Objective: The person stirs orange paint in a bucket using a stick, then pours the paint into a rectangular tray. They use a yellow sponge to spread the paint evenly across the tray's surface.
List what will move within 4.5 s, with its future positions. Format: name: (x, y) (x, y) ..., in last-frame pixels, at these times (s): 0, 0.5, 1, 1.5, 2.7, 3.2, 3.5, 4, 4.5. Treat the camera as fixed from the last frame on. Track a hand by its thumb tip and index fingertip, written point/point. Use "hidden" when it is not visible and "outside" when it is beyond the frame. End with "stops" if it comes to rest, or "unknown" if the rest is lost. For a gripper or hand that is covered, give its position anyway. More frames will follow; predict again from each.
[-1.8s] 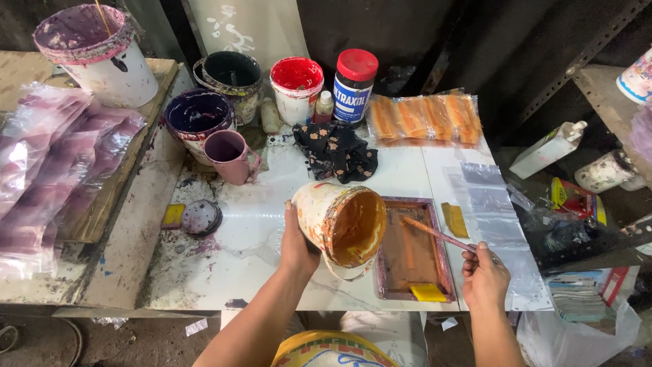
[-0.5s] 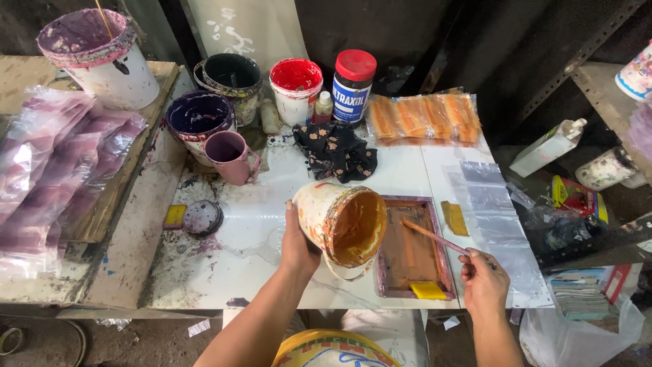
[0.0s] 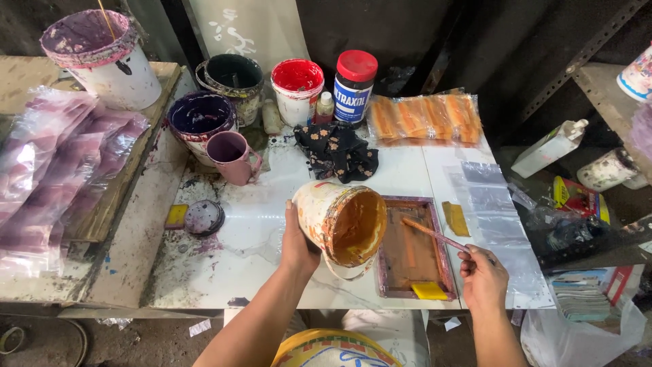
paint stirring stick: (438, 236) (438, 237) (440, 238) (440, 235) (440, 235) (440, 236) (445, 236) (425, 238) (387, 260)
right hand: (470, 250)/(469, 248) (470, 249)/(469, 248) (475, 250)/(475, 252) (473, 248)/(471, 248) (474, 248)/(472, 248) (476, 250)/(474, 251) (480, 252)/(477, 250) (475, 257)/(467, 255) (400, 271)/(399, 263)

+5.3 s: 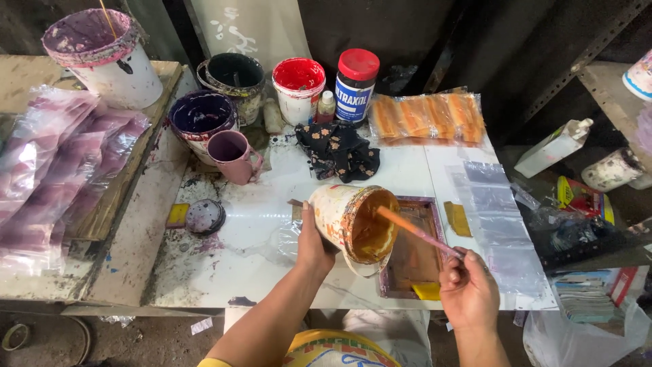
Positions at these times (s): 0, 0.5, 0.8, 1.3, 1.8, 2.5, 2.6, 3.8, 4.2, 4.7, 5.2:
white bucket of orange paint: (354, 222) (346, 220) (345, 221) (344, 219) (353, 225) (342, 213) (339, 203) (297, 162) (305, 162) (302, 163) (291, 158)
paint stirring stick: (420, 233) (441, 235) (439, 235) (447, 234) (381, 254) (354, 238) (352, 227) (298, 171) (306, 170) (305, 169) (291, 163)
left hand: (306, 202)/(325, 207) (296, 202)/(318, 205) (294, 201)/(316, 205) (293, 200)/(315, 205) (302, 205)/(327, 206) (277, 201)/(285, 204) (278, 198)/(288, 199) (286, 190)/(272, 171) (297, 185)/(278, 171) (287, 192)/(276, 175) (292, 183)/(270, 170)
right hand: (467, 255)/(458, 251) (471, 247)/(469, 248) (468, 246)/(465, 247) (475, 249)/(475, 245) (388, 266)/(385, 258) (360, 245)/(352, 230) (354, 235)/(348, 221) (314, 189)/(309, 189) (307, 190)/(321, 179) (314, 199)/(319, 193) (300, 181)/(308, 177)

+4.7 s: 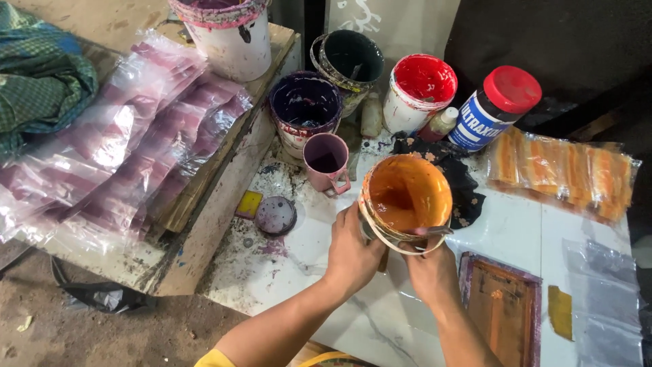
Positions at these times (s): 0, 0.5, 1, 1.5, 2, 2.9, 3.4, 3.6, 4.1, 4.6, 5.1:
white bucket of orange paint: (405, 201) (386, 181) (379, 170) stops
paint stirring stick: (424, 228) (400, 204) (390, 186) stops
yellow sponge squeegee: outside outside outside outside outside outside (518, 363) (529, 323) (509, 338) outside outside
left hand: (383, 235)/(369, 202) (379, 211)/(356, 184) (384, 217)/(343, 192) (416, 225)/(401, 197) (391, 240)/(393, 226) outside/(464, 334) outside/(471, 322) outside/(471, 320) outside/(471, 319) outside/(469, 316) outside/(471, 318)
right hand: (402, 242)/(408, 233) (388, 211)/(396, 205) (409, 209)/(416, 183) (417, 202)/(408, 192) (442, 215)/(436, 197) outside (522, 366)/outside (531, 326)/(531, 325) (513, 343)/(508, 330) outside outside

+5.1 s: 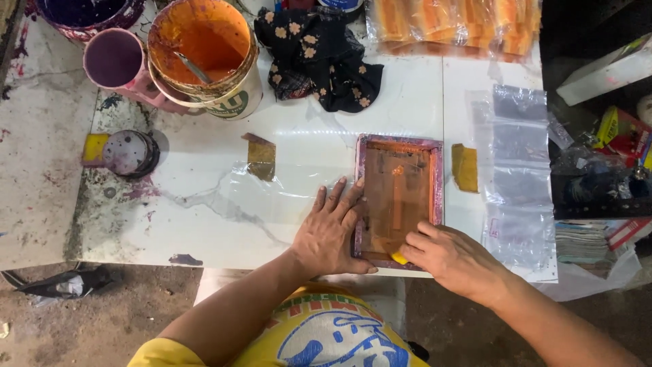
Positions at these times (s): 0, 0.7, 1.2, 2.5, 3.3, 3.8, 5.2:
yellow sponge squeegee: (400, 257) (399, 161) (396, 234) (395, 157) (394, 158) (393, 244) (395, 171)
left hand: (371, 272)/(368, 201) (376, 276)/(367, 201) (375, 270)/(368, 202) (377, 273)/(368, 202) (375, 271)/(368, 187) stops
right hand: (412, 256)/(414, 261) (406, 167)/(408, 164) (403, 236)/(394, 234) (402, 162)/(399, 157) (400, 159)/(396, 158) (413, 249)/(396, 236) (400, 175)/(400, 169)

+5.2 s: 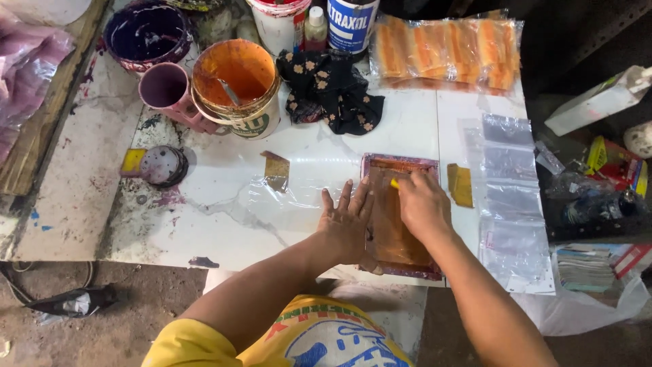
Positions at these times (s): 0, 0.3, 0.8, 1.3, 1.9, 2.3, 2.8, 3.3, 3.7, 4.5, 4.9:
yellow sponge squeegee: (396, 183) (395, 251) (396, 171) (403, 243) (394, 226) (410, 210) (383, 226) (409, 174) (395, 219) (386, 199) (406, 245)
right hand: (401, 189)/(401, 185) (408, 256)/(400, 249) (403, 179)/(401, 174) (418, 243)/(410, 247) (405, 233)/(398, 229) (417, 218)/(417, 208) (394, 229)/(385, 228) (415, 184)/(415, 177) (401, 224)/(398, 221) (395, 199)/(386, 198) (416, 244)/(406, 247)

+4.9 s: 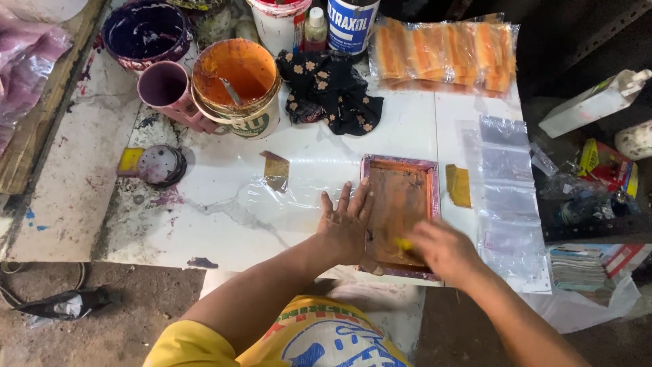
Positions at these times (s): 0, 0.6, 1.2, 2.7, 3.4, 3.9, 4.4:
yellow sponge squeegee: (404, 244) (393, 215) (406, 173) (396, 258) (380, 207) (401, 191) (393, 242)
left hand: (378, 267)/(372, 198) (376, 267)/(371, 198) (375, 265)/(372, 197) (375, 269)/(370, 197) (366, 258)/(373, 194) (372, 272)/(370, 198) (372, 273)/(369, 198)
right hand: (415, 243)/(405, 246) (398, 221)/(395, 221) (411, 180)/(411, 175) (403, 270)/(403, 266) (386, 206)/(378, 206) (406, 199)/(407, 192) (403, 251)/(406, 251)

